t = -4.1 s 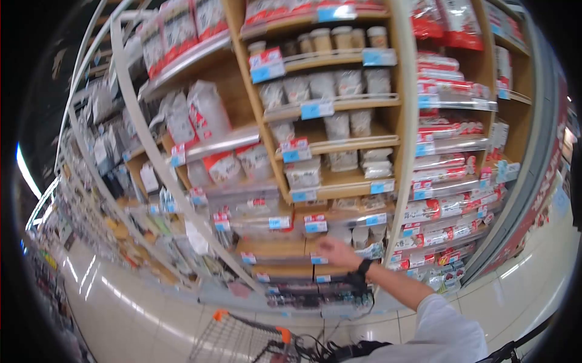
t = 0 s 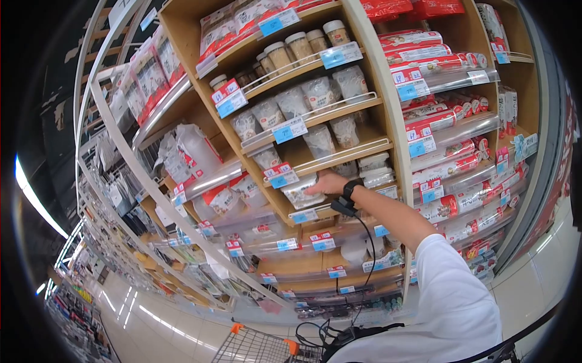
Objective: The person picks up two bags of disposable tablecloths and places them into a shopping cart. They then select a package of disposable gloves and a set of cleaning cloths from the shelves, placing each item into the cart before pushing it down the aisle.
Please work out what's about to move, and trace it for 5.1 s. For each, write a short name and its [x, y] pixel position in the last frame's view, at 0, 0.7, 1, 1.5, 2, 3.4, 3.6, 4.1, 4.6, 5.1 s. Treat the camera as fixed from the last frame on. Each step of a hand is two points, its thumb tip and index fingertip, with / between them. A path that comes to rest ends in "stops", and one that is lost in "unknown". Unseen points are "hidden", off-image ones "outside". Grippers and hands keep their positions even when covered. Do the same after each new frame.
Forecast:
wire shopping cart with orange corners: [255, 349] outside outside outside outside [149, 330] [151, 325] [156, 323] [145, 286] [145, 286]
left hand: outside outside outside outside outside [184, 341]/[181, 341] [179, 336]/[178, 338] [179, 335]/[178, 337] [164, 298]/[164, 293] [179, 261]/[179, 251]
right hand: [309, 194]/[306, 173] [302, 199]/[307, 173] [302, 204]/[307, 174] [307, 206]/[314, 179] [303, 272]/[307, 257] [207, 290]/[211, 289] [205, 289]/[208, 286] [203, 278]/[208, 272] [187, 279]/[198, 271] [186, 256]/[195, 247]

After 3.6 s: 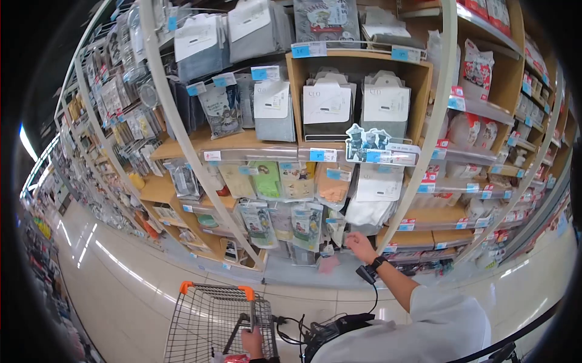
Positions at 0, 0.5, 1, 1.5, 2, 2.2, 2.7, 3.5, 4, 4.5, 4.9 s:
wire shopping cart with orange corners: [216, 327] [207, 312] [200, 240] stops
white and yellow disposable gloves package: [296, 181] [296, 181] [296, 181] [296, 181] hidden hidden hidden [299, 195] [294, 191] [294, 193] [287, 192]
left hand: [257, 328]/[250, 332] [239, 324]/[235, 326] [225, 262]/[220, 251] [286, 191]/[279, 175] [288, 181]/[288, 179] [287, 178]/[287, 176] [291, 179]/[288, 174] [285, 183]/[284, 179] [294, 178]/[292, 177] [291, 176]/[289, 174] [286, 178]/[287, 180]
right hand: [347, 241]/[347, 235] [327, 223]/[331, 214] [306, 224]/[322, 212] [299, 186]/[314, 173] [308, 184]/[312, 179] [306, 183]/[310, 179] [300, 177]/[303, 172] [306, 180]/[310, 174] [301, 177]/[303, 178] [300, 176]/[303, 171] [296, 179]/[305, 174]

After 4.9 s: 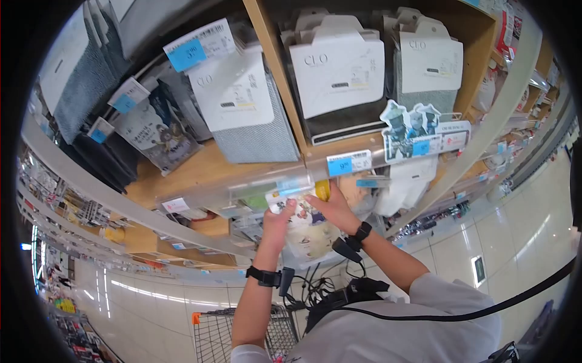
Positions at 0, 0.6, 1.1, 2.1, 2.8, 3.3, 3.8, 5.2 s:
white and yellow disposable gloves package: [305, 225] [281, 272] [209, 348] [245, 351] [262, 342] [240, 349] stops
left hand: [293, 202]/[293, 199] [267, 264]/[270, 259] [195, 350]/[195, 345] outside outside unknown
right hand: [309, 198]/[315, 181] [282, 262]/[292, 235] [223, 351]/[206, 331] [240, 349]/[235, 346] [256, 341]/[253, 334] unknown

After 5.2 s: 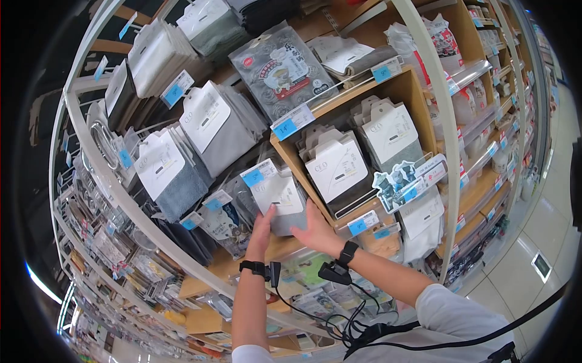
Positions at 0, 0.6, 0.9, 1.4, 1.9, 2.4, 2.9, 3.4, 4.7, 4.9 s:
stack of gray cleaning cloths with white cards: [281, 200] [280, 205] [280, 207] [276, 216] [285, 239] [262, 336] outside outside outside outside
left hand: [271, 206]/[271, 203] [269, 211]/[272, 206] [270, 214]/[271, 205] [260, 219]/[265, 213] [270, 258]/[272, 243] [258, 353]/[256, 345] outside outside outside outside
right hand: [293, 228]/[310, 198] [295, 223]/[303, 203] [297, 217]/[304, 202] [303, 219]/[305, 204] [308, 245]/[316, 210] [276, 334]/[262, 308] outside outside outside outside

